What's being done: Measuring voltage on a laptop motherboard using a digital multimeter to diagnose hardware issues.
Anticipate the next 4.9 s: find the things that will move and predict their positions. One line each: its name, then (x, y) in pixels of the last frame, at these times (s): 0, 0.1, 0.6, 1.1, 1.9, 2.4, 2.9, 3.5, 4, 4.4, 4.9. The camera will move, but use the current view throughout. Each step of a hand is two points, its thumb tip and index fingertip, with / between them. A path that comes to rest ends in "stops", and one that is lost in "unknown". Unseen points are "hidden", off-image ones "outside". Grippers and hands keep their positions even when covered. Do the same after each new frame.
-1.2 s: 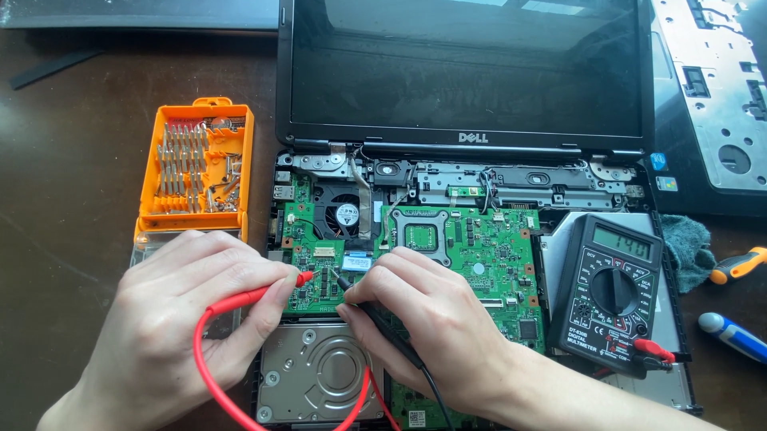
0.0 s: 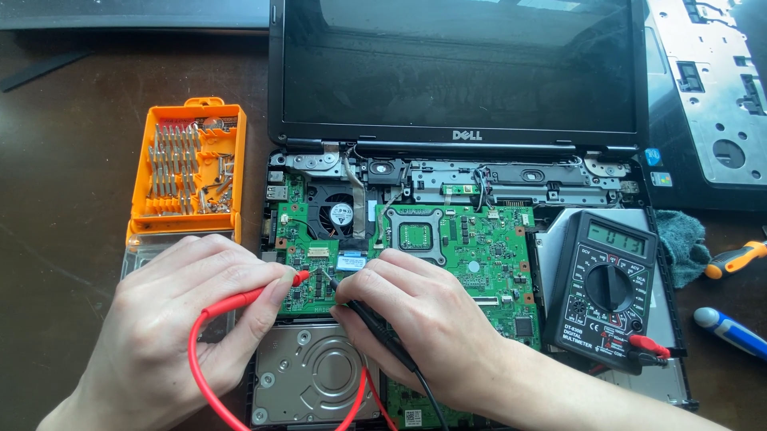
left hand: (290, 283)/(284, 283) (288, 283)/(285, 283) (288, 285)/(282, 284) (293, 284)/(288, 272) (294, 284)/(294, 270) (295, 285)/(294, 271) (288, 293)/(293, 275) (290, 292)/(293, 270) stops

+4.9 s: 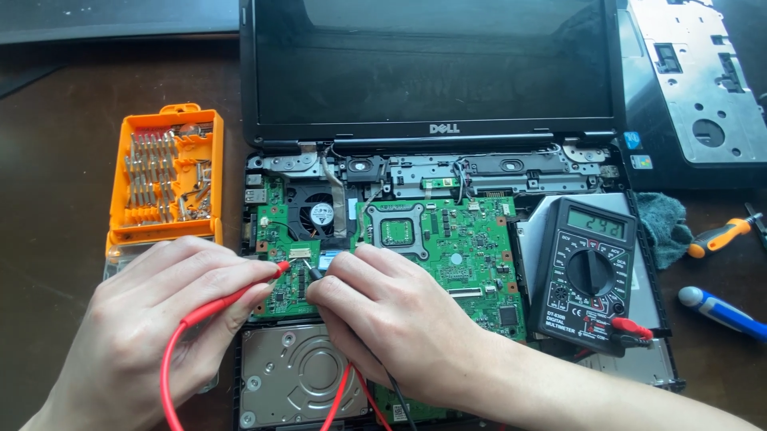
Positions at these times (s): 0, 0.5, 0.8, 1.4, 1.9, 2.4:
red multimeter probe: (230, 298) (232, 298) (194, 294) (194, 283) (196, 286) (200, 287)
black multimeter probe: (342, 314) (347, 313) (337, 319) (327, 344) (324, 345) (333, 345)
left hand: (269, 293)/(269, 272) (269, 294)/(268, 270) (230, 286)/(233, 290) (226, 282)/(235, 291) (228, 285)/(241, 290) (227, 277)/(240, 291)
right hand: (321, 300)/(319, 305) (320, 303)/(315, 289) (312, 320)/(313, 312) (308, 352)/(305, 338) (308, 345)/(311, 338) (310, 335)/(332, 341)

